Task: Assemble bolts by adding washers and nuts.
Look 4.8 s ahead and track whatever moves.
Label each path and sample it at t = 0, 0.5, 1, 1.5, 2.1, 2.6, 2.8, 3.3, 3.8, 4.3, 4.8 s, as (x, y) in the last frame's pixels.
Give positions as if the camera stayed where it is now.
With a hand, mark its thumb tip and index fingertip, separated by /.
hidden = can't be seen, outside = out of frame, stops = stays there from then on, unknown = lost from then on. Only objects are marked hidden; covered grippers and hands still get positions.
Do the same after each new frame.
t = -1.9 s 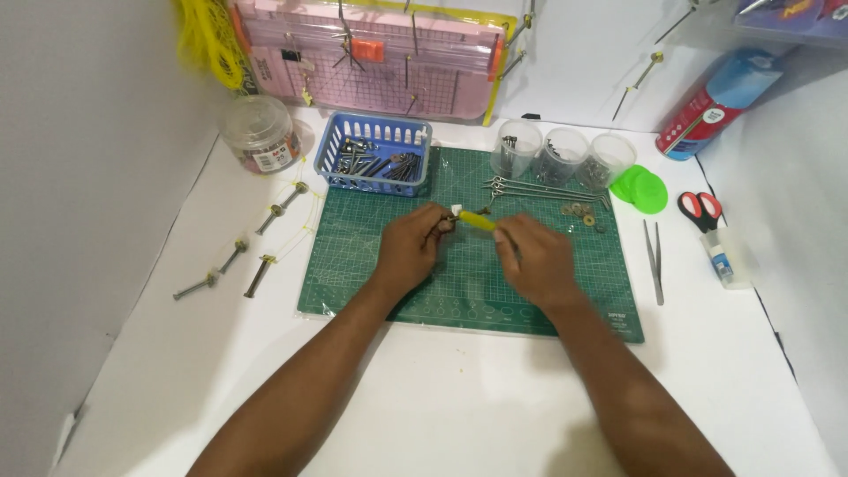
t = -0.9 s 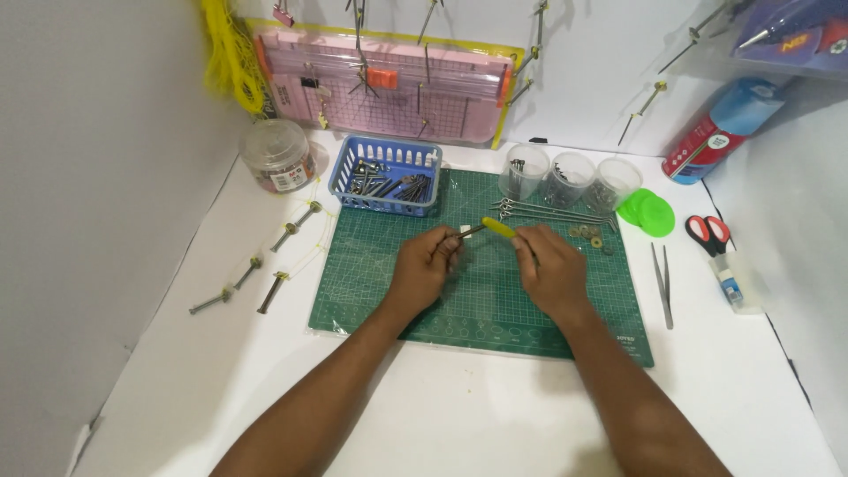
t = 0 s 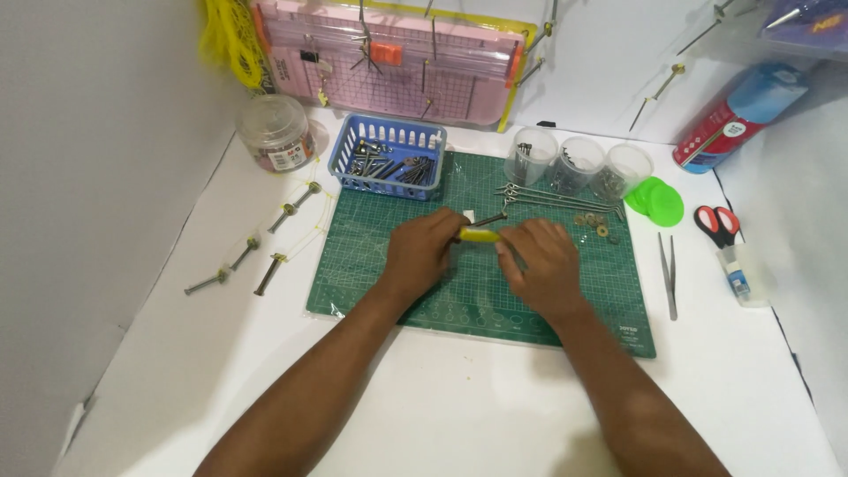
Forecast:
yellow toothbrush: (490, 237) (511, 224) (537, 209) (516, 222) (489, 232) (518, 217) (494, 234) (508, 222) (492, 232) (527, 223) (512, 232)
left hand: (454, 236)/(463, 230) (453, 236)/(466, 228) (451, 229)/(461, 224) (456, 219)/(464, 233) (463, 224)/(470, 233) (461, 222)/(467, 234) (464, 224)/(466, 236) (463, 224)/(465, 239) (466, 227)/(471, 233) (472, 232)/(474, 243) (476, 236)/(481, 246)
right hand: (506, 241)/(508, 232) (516, 235)/(520, 225) (536, 223)/(541, 214) (524, 228)/(525, 221) (501, 238)/(503, 230) (520, 228)/(522, 218) (509, 237)/(512, 230) (519, 229)/(521, 221) (500, 240)/(504, 231) (509, 239)/(521, 210) (504, 239)/(504, 225)

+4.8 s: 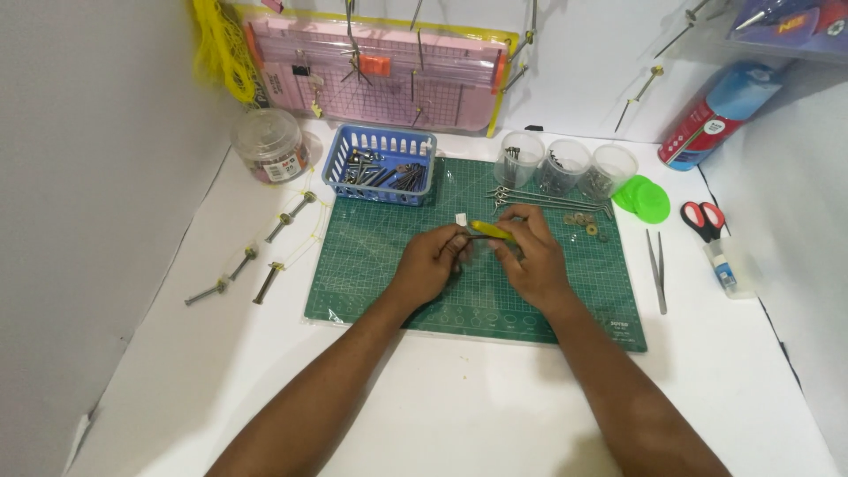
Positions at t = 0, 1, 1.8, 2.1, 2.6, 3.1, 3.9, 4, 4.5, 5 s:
yellow toothbrush: (502, 233) (497, 236) (482, 237) (484, 237) (495, 236) (486, 243) (484, 244) (493, 233) (497, 211) (502, 223)
long dark bolt: (481, 238) (474, 241) (458, 230) (445, 227) (452, 235) (453, 242) (453, 241) (457, 239) (455, 215) (460, 222)
left hand: (467, 238)/(472, 248) (466, 252)/(470, 241) (440, 237)/(451, 226) (428, 237)/(439, 229) (443, 244)/(449, 243) (447, 250)/(453, 248) (448, 249)/(454, 243) (450, 246)/(456, 241) (452, 230)/(457, 223) (453, 226)/(458, 224)
right hand: (494, 240)/(494, 227) (499, 242)/(495, 228) (489, 242)/(494, 235) (494, 238)/(495, 230) (505, 240)/(508, 232) (493, 250)/(496, 242) (491, 251)/(493, 240) (501, 243)/(502, 233) (500, 227)/(504, 215) (509, 226)/(517, 218)

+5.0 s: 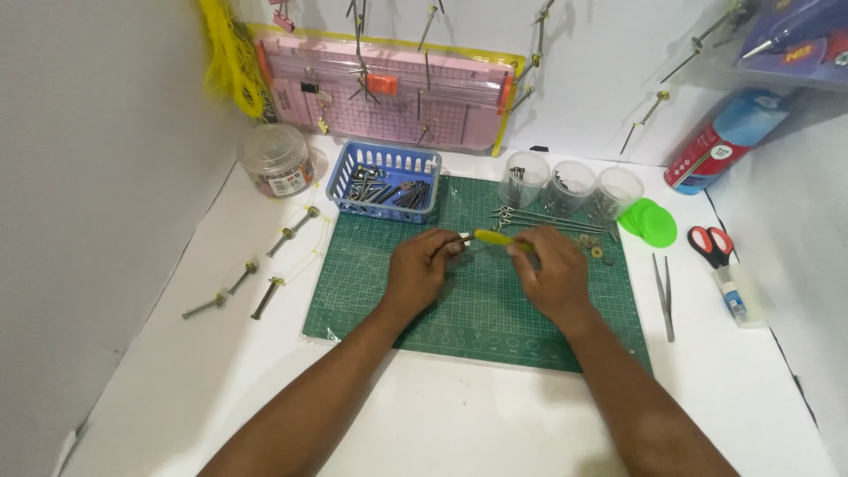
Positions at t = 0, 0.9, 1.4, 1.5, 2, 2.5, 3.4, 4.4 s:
yellow toothbrush: (505, 241) (479, 248) (494, 238) (504, 235) (488, 249) (482, 251) (488, 243) (493, 247)
right hand: (512, 245)/(520, 237) (487, 258)/(495, 248) (498, 250)/(504, 241) (508, 244)/(515, 236) (500, 250)/(508, 242) (488, 260)/(495, 251) (491, 253)/(497, 243) (503, 247)/(510, 240)

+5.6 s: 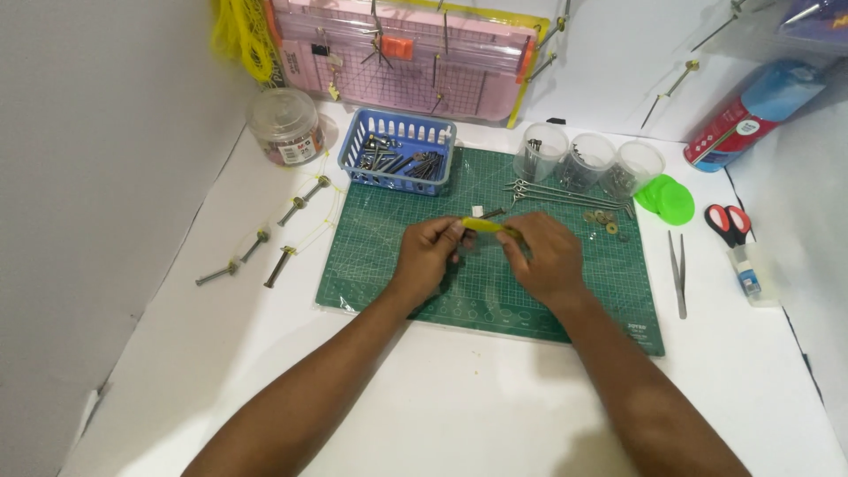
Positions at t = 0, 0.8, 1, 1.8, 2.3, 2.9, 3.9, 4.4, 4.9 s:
yellow toothbrush: (493, 228) (499, 226) (512, 221) (506, 227) (501, 226) (522, 220) (538, 212) (497, 233) (504, 227)
right hand: (504, 232)/(511, 226) (504, 233)/(511, 225) (520, 226)/(528, 220) (517, 229)/(523, 222) (506, 235)/(511, 227) (528, 223)/(536, 215) (544, 217)/(548, 212) (510, 235)/(516, 228) (508, 237)/(514, 229)

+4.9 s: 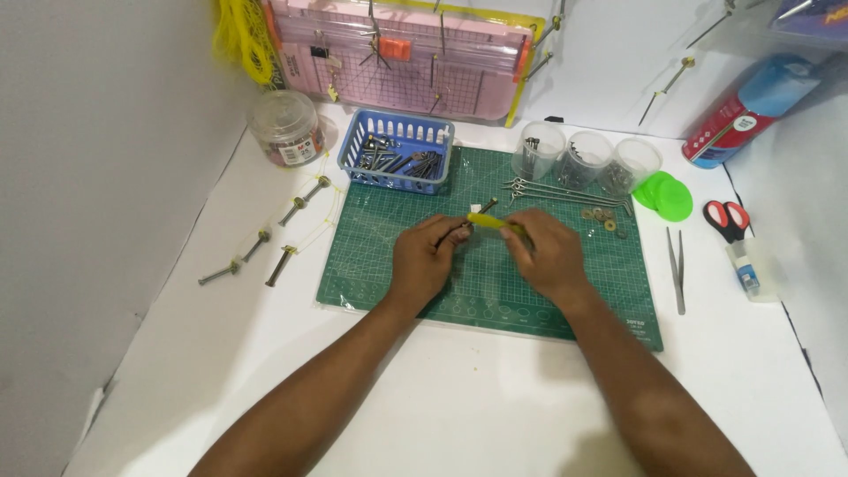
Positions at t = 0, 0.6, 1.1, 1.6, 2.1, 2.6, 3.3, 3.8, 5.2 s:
yellow toothbrush: (498, 224) (522, 213) (490, 229) (509, 212) (525, 209) (506, 224) (535, 204) (520, 212) (521, 230)
long dark bolt: (465, 223) (469, 215) (478, 216) (463, 218) (467, 215) (470, 220) (468, 218) (466, 217) (484, 226)
right hand: (502, 234)/(508, 225) (531, 216)/(535, 209) (500, 232)/(507, 226) (508, 223)/(513, 219) (524, 216)/(530, 210) (516, 224)/(522, 219) (536, 211)/(543, 206) (520, 223)/(526, 216) (532, 239)/(532, 227)

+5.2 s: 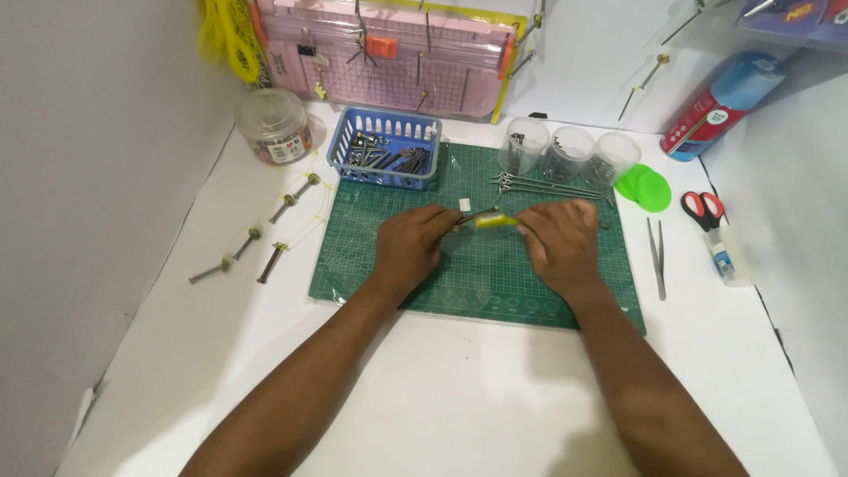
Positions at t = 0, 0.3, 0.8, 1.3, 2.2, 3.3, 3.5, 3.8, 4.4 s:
yellow toothbrush: (507, 221) (494, 228) (521, 214) (506, 221) (500, 222) (495, 225) (511, 219) (527, 208) (494, 227)
right hand: (519, 230)/(519, 218) (507, 235)/(507, 226) (530, 223)/(529, 211) (527, 225)/(524, 213) (514, 231)/(513, 219) (510, 233)/(508, 221) (526, 225)/(525, 214) (532, 218)/(533, 209) (510, 231)/(509, 221)

